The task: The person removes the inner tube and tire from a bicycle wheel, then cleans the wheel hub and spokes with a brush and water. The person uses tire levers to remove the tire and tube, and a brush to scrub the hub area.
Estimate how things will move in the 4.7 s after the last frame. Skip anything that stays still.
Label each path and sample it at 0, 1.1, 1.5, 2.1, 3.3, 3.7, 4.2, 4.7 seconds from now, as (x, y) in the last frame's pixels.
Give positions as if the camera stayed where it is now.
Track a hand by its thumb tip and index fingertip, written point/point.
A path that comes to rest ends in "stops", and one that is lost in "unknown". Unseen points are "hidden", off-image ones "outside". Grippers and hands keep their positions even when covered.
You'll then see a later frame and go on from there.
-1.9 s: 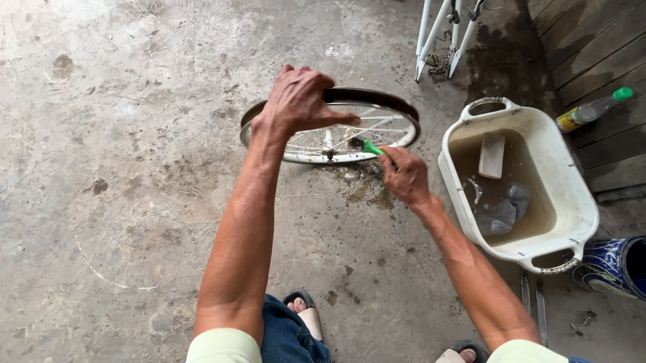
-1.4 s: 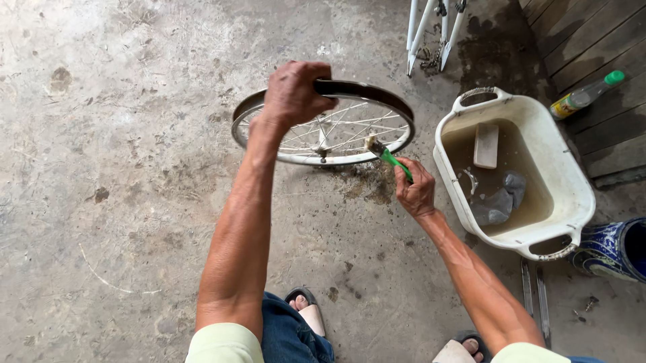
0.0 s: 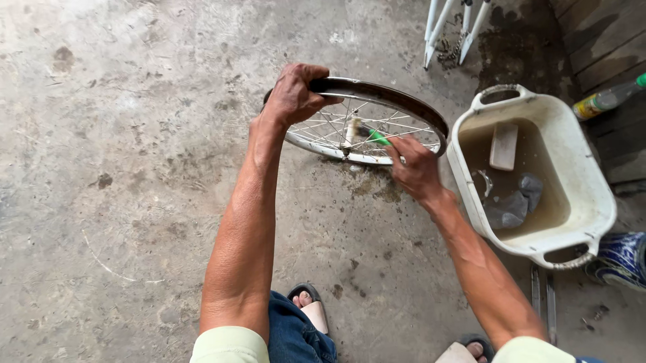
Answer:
spoked bicycle wheel without tire: (353, 122) (319, 100) (313, 102) (297, 111) (347, 98) (347, 99) (349, 99) (330, 119)
green-handled brush: (376, 137) (350, 125) (341, 138) (338, 134) (339, 151) (367, 145) (456, 128) (572, 159)
left hand: (340, 97)/(328, 93) (282, 72)/(276, 74) (270, 80)/(262, 85) (251, 98)/(244, 102) (328, 62)/(323, 68) (331, 59)/(324, 65) (344, 64)/(339, 65) (353, 79)/(343, 69)
right hand: (390, 148)/(387, 141) (358, 149)/(354, 133) (352, 155)/(344, 140) (353, 148)/(352, 144) (342, 168)/(332, 153) (373, 149)/(370, 140) (470, 136)/(462, 131) (591, 167)/(593, 159)

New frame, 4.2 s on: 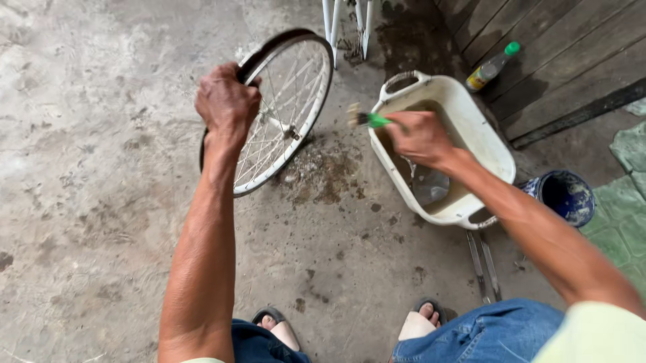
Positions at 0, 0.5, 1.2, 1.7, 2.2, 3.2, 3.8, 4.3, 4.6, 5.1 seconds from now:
spoked bicycle wheel without tire: (268, 113) (253, 137) (282, 131) (284, 141) (280, 138) (269, 145) (263, 145) (264, 142) (277, 142) (283, 141)
green-handled brush: (376, 120) (482, 124) (556, 197) (383, 150) (341, 156) hidden (569, 218) stops
grey scrubbing cloth: (432, 186) (432, 186) (432, 186) (432, 186) (432, 186) (432, 186) (432, 186) (432, 186) (432, 183) (439, 197)
left hand: (253, 79)/(249, 81) (266, 93)/(253, 84) (280, 90)/(269, 82) (295, 95)/(285, 90) (275, 86)/(279, 86) (279, 101)/(269, 100) (271, 100)/(256, 98) (276, 98)/(263, 97) (284, 97)/(275, 91) (282, 92)/(281, 89)
right hand: (389, 124)/(381, 121) (493, 130)/(493, 123) (552, 205)/(557, 202) (393, 156)/(391, 150) (339, 160)/(339, 159) (496, 181)/(494, 164) (433, 182)/(441, 163) (469, 176)/(469, 167) (414, 178)/(412, 178) (424, 207)/(425, 188)

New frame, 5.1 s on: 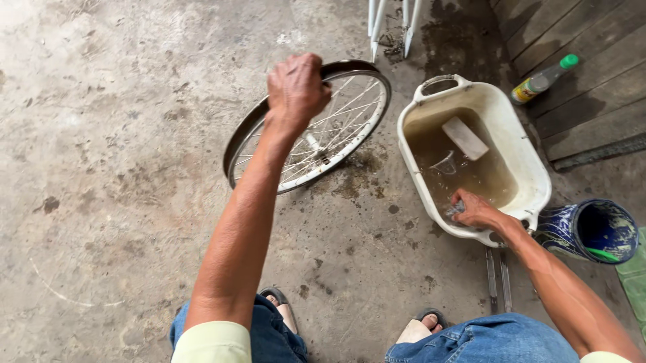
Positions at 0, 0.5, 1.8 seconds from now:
grey scrubbing cloth: (457, 208) (463, 192) (325, 116)
left hand: (313, 81)/(313, 78) (328, 81)/(327, 82) (311, 73)/(307, 70)
right hand: (443, 217)/(447, 198) (462, 187)/(467, 182) (344, 113)/(349, 111)

